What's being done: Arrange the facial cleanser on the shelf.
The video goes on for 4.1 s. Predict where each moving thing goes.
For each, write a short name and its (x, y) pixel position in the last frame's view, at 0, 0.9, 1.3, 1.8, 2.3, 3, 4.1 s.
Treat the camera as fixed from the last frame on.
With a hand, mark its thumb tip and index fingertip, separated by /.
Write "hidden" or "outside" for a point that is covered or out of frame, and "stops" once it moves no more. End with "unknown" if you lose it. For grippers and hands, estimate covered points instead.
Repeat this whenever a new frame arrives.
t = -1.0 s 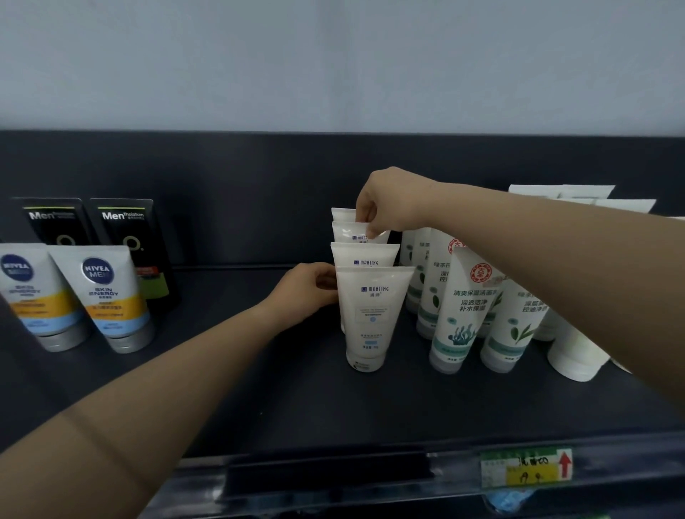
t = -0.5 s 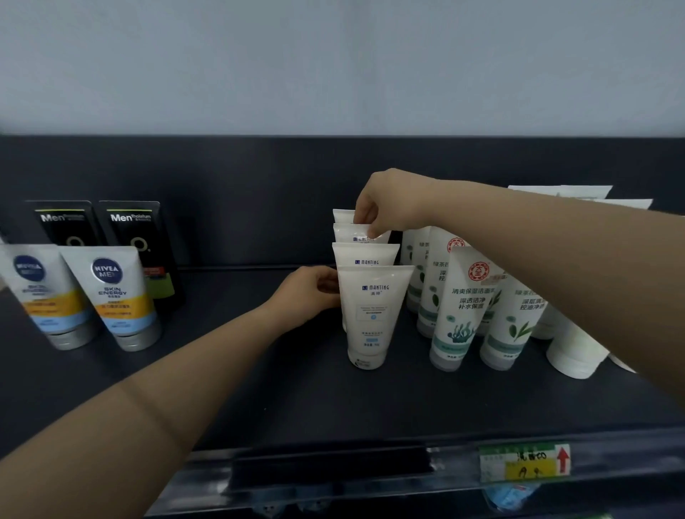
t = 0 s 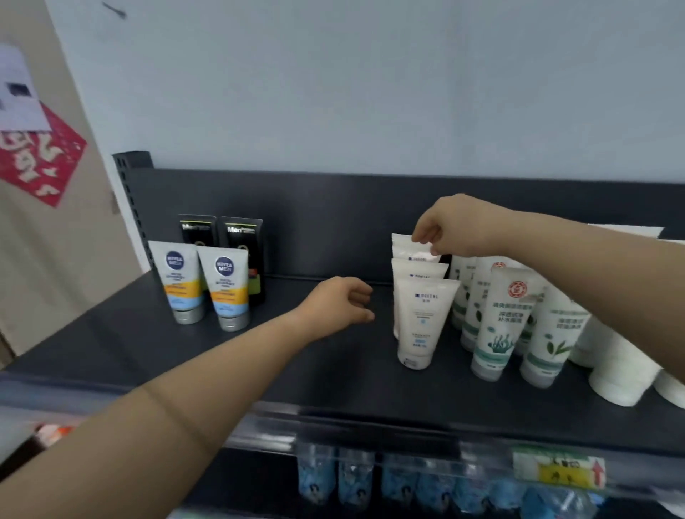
left hand: (374, 319)/(371, 291) (205, 391)/(211, 349) (139, 373)/(150, 343) (104, 389)/(124, 358) (144, 332)/(146, 297) (182, 313)/(189, 287) (187, 312)/(193, 287)
right hand: (434, 247)/(414, 238) (363, 333)/(341, 316) (295, 349)/(288, 329) (257, 377)/(257, 358) (237, 342)/(254, 319) (225, 322)/(242, 300) (228, 311)/(241, 296)

